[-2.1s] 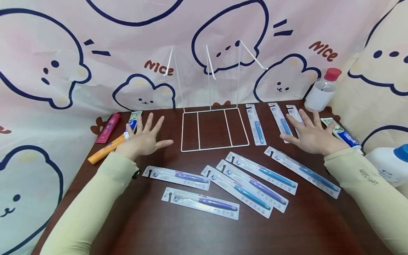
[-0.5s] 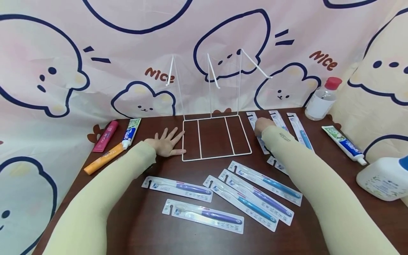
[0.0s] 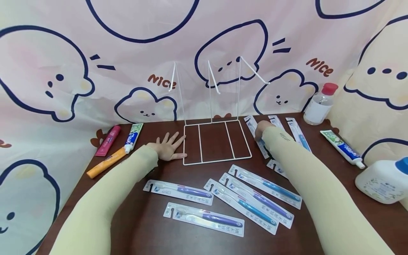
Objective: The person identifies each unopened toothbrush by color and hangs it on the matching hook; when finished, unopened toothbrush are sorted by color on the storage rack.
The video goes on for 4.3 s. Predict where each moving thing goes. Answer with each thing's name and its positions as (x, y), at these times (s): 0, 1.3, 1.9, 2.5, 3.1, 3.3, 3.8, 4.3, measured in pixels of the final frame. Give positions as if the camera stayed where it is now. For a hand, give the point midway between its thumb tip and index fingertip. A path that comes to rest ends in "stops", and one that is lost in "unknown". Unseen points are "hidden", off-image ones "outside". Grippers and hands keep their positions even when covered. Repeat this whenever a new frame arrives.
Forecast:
packaged blue toothbrush: (257, 137) (275, 112) (258, 98) (248, 85) (243, 84) stops
packaged blue toothbrush: (278, 126) (278, 126) (278, 126) (278, 126) (278, 126) (278, 126) (281, 135) (280, 136)
right hand: (255, 137) (262, 115) (246, 100) (239, 87) (258, 107) (270, 120) (275, 134) (275, 135)

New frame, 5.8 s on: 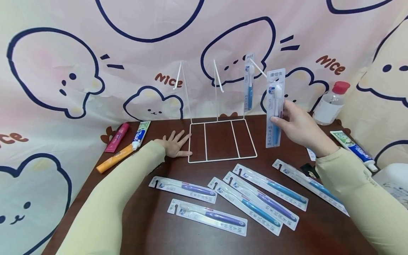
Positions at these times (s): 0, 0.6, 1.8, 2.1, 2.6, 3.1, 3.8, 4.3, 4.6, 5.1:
packaged blue toothbrush: (275, 108) (268, 109) (252, 87) (253, 87) (249, 87) stops
packaged blue toothbrush: (312, 143) (312, 143) (312, 143) (312, 143) (312, 143) (312, 143) (308, 140) (313, 129) (316, 120) (286, 114)
right hand: (268, 108) (262, 109) (246, 88) (246, 89) (267, 102) (305, 134) (304, 140) unknown

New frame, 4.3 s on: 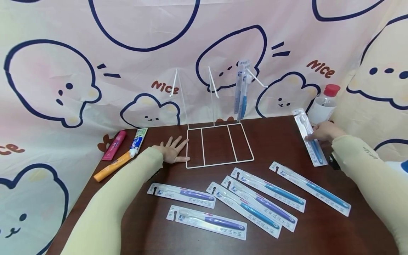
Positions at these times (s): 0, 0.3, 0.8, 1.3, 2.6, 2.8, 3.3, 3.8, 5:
packaged blue toothbrush: (305, 131) (308, 122) (277, 117) (267, 112) (249, 96) (249, 96) (245, 95) stops

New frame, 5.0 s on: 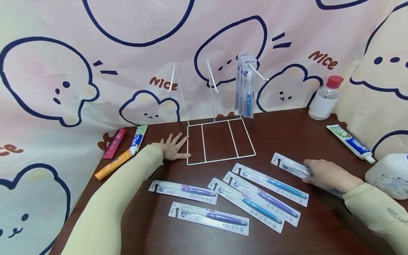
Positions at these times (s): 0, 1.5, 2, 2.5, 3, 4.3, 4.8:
packaged blue toothbrush: (310, 176) (267, 109) (256, 97) (251, 93) stops
packaged blue toothbrush: (270, 184) (270, 184) (270, 184) (270, 184) (270, 184) (269, 180) (272, 147)
right hand: (299, 175) (259, 108) (248, 95) (245, 92) (254, 112) (262, 178) (268, 150)

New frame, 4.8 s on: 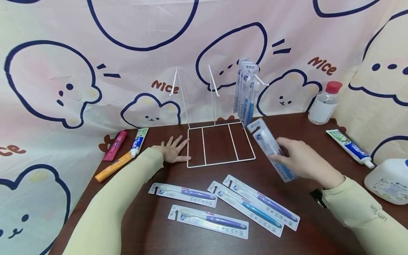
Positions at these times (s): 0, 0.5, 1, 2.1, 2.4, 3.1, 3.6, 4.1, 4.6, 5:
packaged blue toothbrush: (272, 150) (272, 118) (265, 112) (254, 102) stops
packaged purple toothbrush: (261, 202) (261, 202) (261, 202) (261, 202) (261, 202) (261, 202) (261, 200) (265, 192) (255, 148) (231, 129)
right hand: (268, 153) (265, 118) (259, 112) (246, 105) (247, 110) (253, 158) (257, 196) (262, 192) (252, 159) (229, 142)

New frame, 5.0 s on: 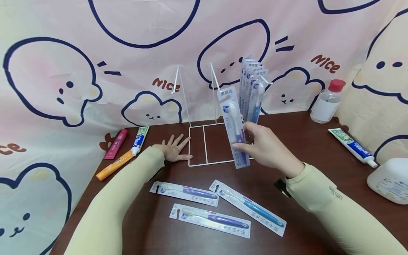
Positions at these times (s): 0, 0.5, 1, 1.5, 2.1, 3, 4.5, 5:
packaged purple toothbrush: (234, 127) (224, 118) (218, 104) (213, 91) stops
packaged blue toothbrush: (248, 207) (248, 207) (248, 207) (248, 207) (248, 207) (249, 205) (276, 115) (266, 109)
right hand: (231, 141) (219, 129) (213, 113) (208, 99) (213, 113) (240, 201) (269, 116) (258, 108)

